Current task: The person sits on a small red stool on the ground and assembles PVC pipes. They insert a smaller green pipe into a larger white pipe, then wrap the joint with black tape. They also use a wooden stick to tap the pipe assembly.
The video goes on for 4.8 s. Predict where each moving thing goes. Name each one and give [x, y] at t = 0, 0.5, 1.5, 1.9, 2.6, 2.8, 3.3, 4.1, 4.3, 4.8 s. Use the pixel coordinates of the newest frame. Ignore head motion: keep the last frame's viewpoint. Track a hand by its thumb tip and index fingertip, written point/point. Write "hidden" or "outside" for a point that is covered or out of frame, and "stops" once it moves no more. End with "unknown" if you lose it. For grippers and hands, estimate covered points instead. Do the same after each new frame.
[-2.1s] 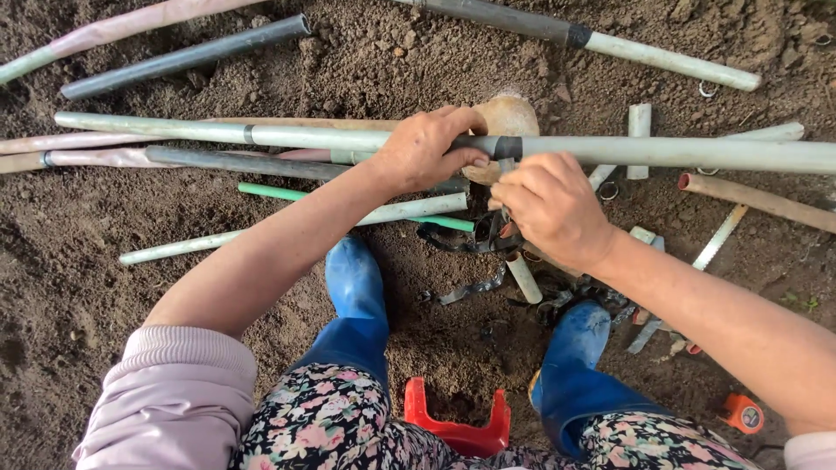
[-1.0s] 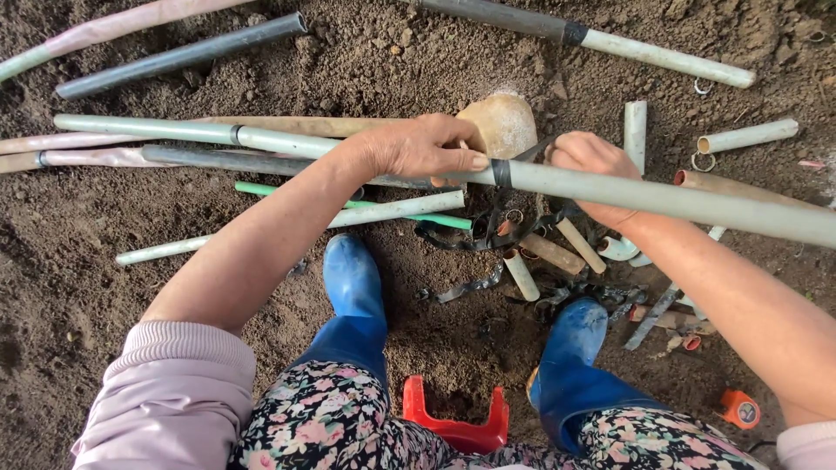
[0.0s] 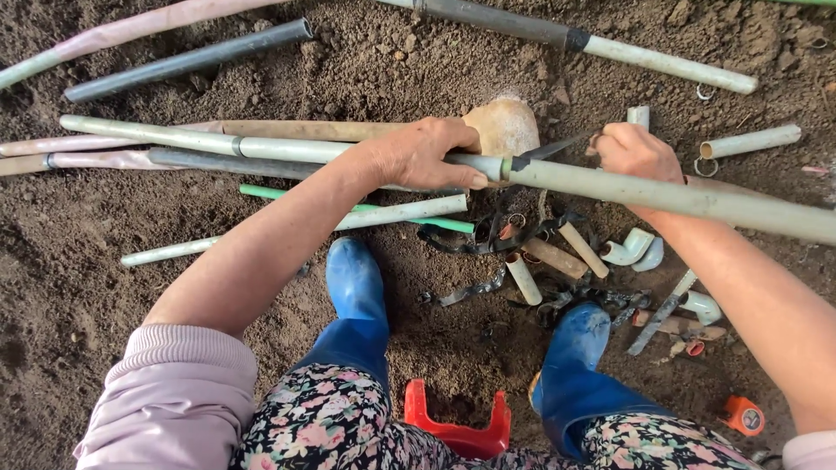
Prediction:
long pale pipe with green tip: [260, 148] [259, 137] [274, 142] [283, 141] [283, 141] [283, 141] [283, 141] [283, 141] [273, 150] [263, 155]
medium-length gray PVC pipe: [705, 202] [701, 170] [657, 265] [639, 264] [618, 263] [636, 250] [684, 225] [635, 231] stops
short black rubber strip: [553, 148] [560, 139] [570, 190] [542, 173] [542, 173] [525, 157] [522, 186] [445, 258] [444, 262] [458, 289]
left hand: [485, 183]/[475, 162] [478, 158]/[469, 148] [491, 188]/[497, 136] [525, 220]/[533, 180] [547, 181]/[546, 180] [507, 130]/[515, 142] [490, 231]/[494, 227] [422, 303]/[443, 294] [429, 295]/[436, 283] [330, 148]/[349, 165]
right hand: [593, 149]/[601, 150] [612, 137]/[612, 159] [585, 131]/[581, 140] [551, 152]/[544, 153] [539, 240]/[548, 200] [562, 222]/[573, 204] [581, 200]/[601, 197] [540, 199]/[547, 166] [490, 190]/[486, 150] [497, 204]/[503, 182]

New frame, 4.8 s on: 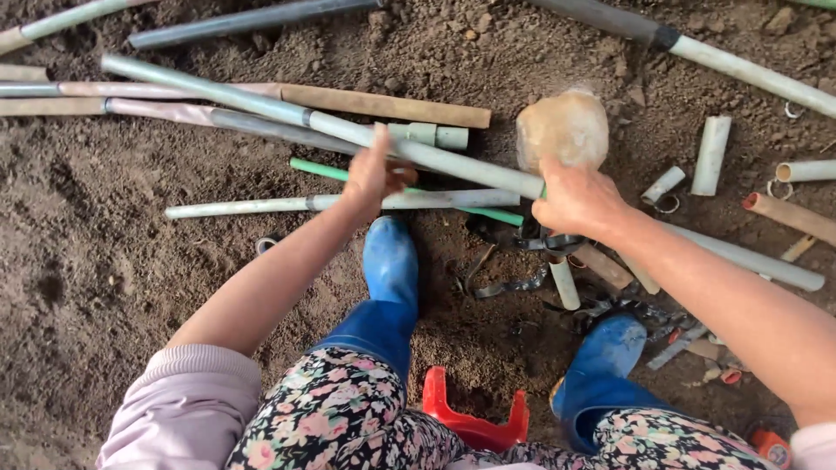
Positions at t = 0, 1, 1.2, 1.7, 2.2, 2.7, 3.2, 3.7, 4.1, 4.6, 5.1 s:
long pale pipe with green tip: [327, 124] [370, 289] [322, 286] [282, 218] [277, 238] [273, 244] [191, 149] [179, 150] [204, 168] [234, 227] [282, 269]
medium-length gray PVC pipe: [695, 242] [695, 242] [695, 242] [695, 242] [695, 242] [695, 242] [695, 242] [699, 196] outside outside hidden
left hand: [380, 126]/[394, 146] [548, 204]/[565, 162] [545, 201]/[557, 156] [560, 120]/[575, 110] [542, 138]/[561, 130] [535, 160]/[561, 128] [430, 110]/[443, 61] [439, 146]/[419, 118] [436, 149]/[461, 99] [479, 170]/[496, 129] [523, 203]/[551, 143]
right hand: [540, 203]/[549, 180] [715, 194]/[742, 178] [739, 158]/[763, 166] [783, 192]/[776, 191] [779, 185]/[775, 187] [788, 145]/[785, 171] [741, 167]/[760, 142] [679, 190]/[688, 171] outside outside outside

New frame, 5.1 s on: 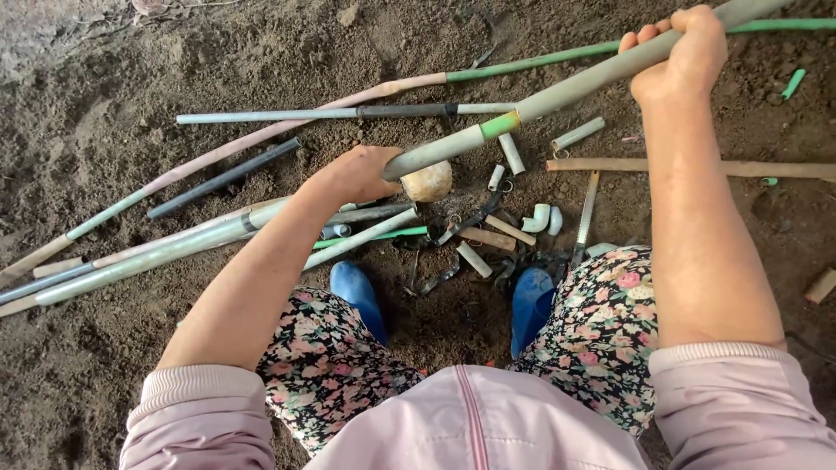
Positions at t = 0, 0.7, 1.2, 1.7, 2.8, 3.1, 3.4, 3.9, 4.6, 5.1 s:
long pale pipe with green tip: [264, 215] [260, 213] [251, 192] [268, 205] [296, 212] [291, 218] [252, 245] [208, 248] [210, 244] [250, 234]
medium-length gray PVC pipe: [656, 50] [608, 64] [578, 55] [557, 68] [419, 134] [378, 143] [399, 106] [512, 117] [491, 120] [497, 115]
left hand: [393, 191]/[397, 162] [387, 180]/[387, 155] [385, 156]/[372, 130] [387, 173]/[380, 146] [400, 193]/[400, 149] [454, 162]/[448, 146] [423, 140]/[422, 131] [415, 162]/[412, 155] [419, 181]/[418, 176] [432, 191]/[422, 184]
right hand: [686, 19]/[678, 16] [627, 36]/[624, 33] [597, 33]/[595, 33] [592, 37]/[590, 31] [471, 137]/[476, 130] [461, 147]/[470, 141] [565, 99]/[570, 53] [589, 115]/[558, 100] [581, 96]/[553, 99] [561, 132]/[535, 112]

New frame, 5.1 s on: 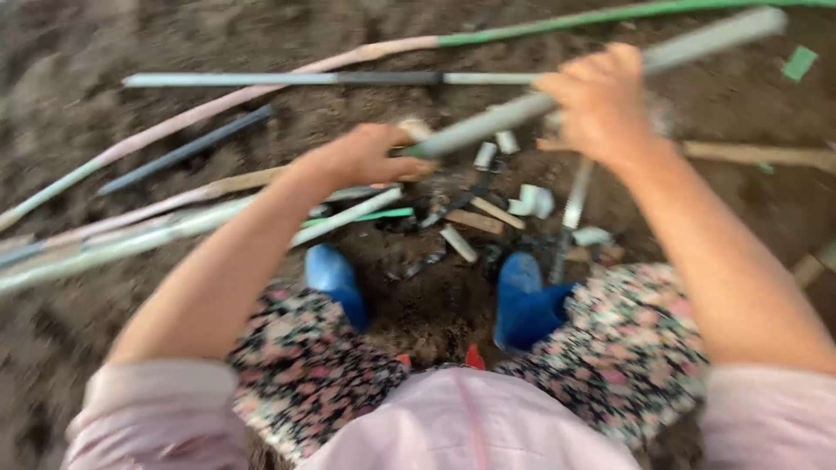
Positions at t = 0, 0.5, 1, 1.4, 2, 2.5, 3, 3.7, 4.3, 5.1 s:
long pale pipe with green tip: [222, 215] [207, 219] [217, 192] [252, 203] [275, 191] [286, 158] [289, 156] [294, 159] [298, 137] [298, 137]
medium-length gray PVC pipe: [607, 77] [566, 95] [558, 100] [528, 127] [527, 145] [539, 141] [538, 135] [540, 133] [523, 120] [523, 120]
long black rubber strip: [474, 14] [474, 14] [474, 14] [474, 14] [474, 14] [474, 14] [474, 14] [474, 14] [474, 14] [440, 45]
left hand: [425, 169]/[414, 161] [408, 173]/[404, 156] [419, 160]/[416, 145] [417, 180]/[411, 151] [350, 201]/[347, 177] [366, 172]/[367, 153] [362, 170]/[370, 151] [363, 179]/[364, 144] [348, 195]/[348, 173] [348, 213]/[349, 196]
right hand: [567, 107]/[539, 84] [529, 100]/[528, 110] [529, 123]/[513, 105] [496, 154]/[486, 134] [497, 164]/[492, 143] [511, 150]/[511, 137] [504, 142]/[494, 137] [485, 159]/[490, 126] [460, 77]/[459, 63] [447, 42]/[446, 39]

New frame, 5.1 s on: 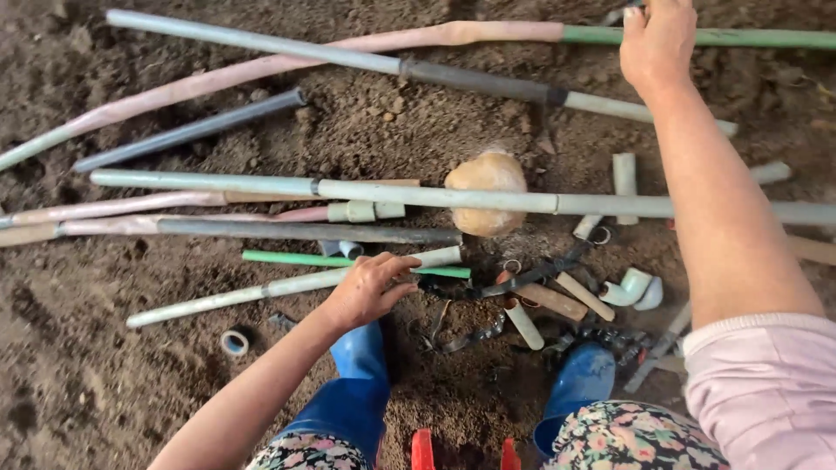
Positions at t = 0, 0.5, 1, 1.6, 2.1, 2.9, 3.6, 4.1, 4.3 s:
long black rubber strip: [620, 13] hidden hidden [573, 256] [547, 242] [499, 252] [554, 280] [556, 276] [530, 290]
left hand: [412, 286]/[417, 260] [413, 295]/[421, 269] [437, 286]/[439, 261] [530, 212]/[530, 218] [522, 234]/[521, 224] [502, 259]/[506, 257] [529, 283]/[531, 247] [535, 266]/[532, 255] [525, 263]/[527, 257]
right hand: [635, 10]/[637, 4] [619, 13]/[627, 14] [632, 28]/[639, 27] [529, 313]/[533, 295] [555, 279]/[556, 270] [551, 240]/[550, 211] [548, 258]/[535, 246] [558, 268]/[553, 238] [606, 224]/[600, 178]

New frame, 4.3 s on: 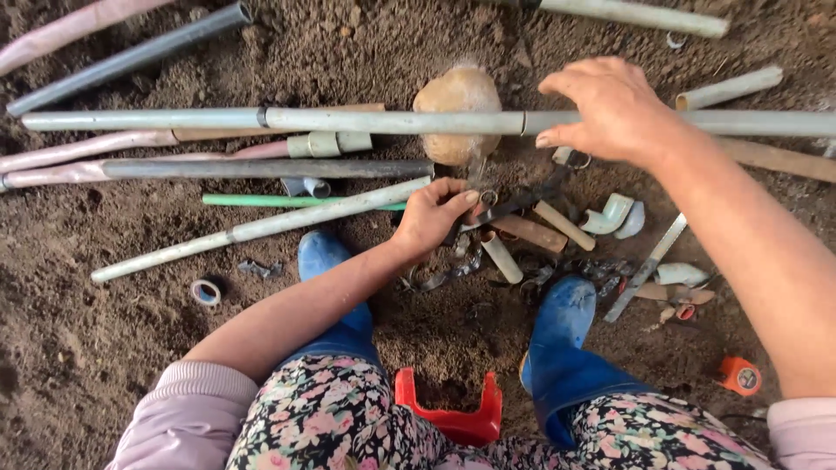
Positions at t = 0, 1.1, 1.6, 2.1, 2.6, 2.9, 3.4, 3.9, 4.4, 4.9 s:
long pale pipe with green tip: [283, 119] [244, 143] [245, 144] [243, 144] [240, 132] [239, 131] [240, 143] [234, 141] [240, 140] [241, 138]
medium-length gray PVC pipe: [699, 123] [648, 186] [647, 207] [634, 191] [718, 124] [714, 107] stops
long black rubber strip: [462, 219] [436, 224] [431, 230] [428, 227] stops
left hand: [470, 199]/[474, 193] [443, 166]/[441, 189] [445, 178]/[446, 193] [441, 168]/[442, 188] [434, 153]/[437, 164] [429, 148]/[431, 164] [429, 157]/[443, 164] [433, 154]/[433, 169] [440, 152]/[440, 171] [436, 162]/[443, 168]
right hand: [547, 145]/[538, 96] [493, 194]/[492, 166] [484, 197]/[484, 170] [489, 195]/[485, 163] [591, 138]/[577, 118] [502, 150]/[505, 137] [474, 199]/[481, 184] [481, 187]/[498, 180] [474, 213]/[507, 203] [479, 197]/[498, 179]

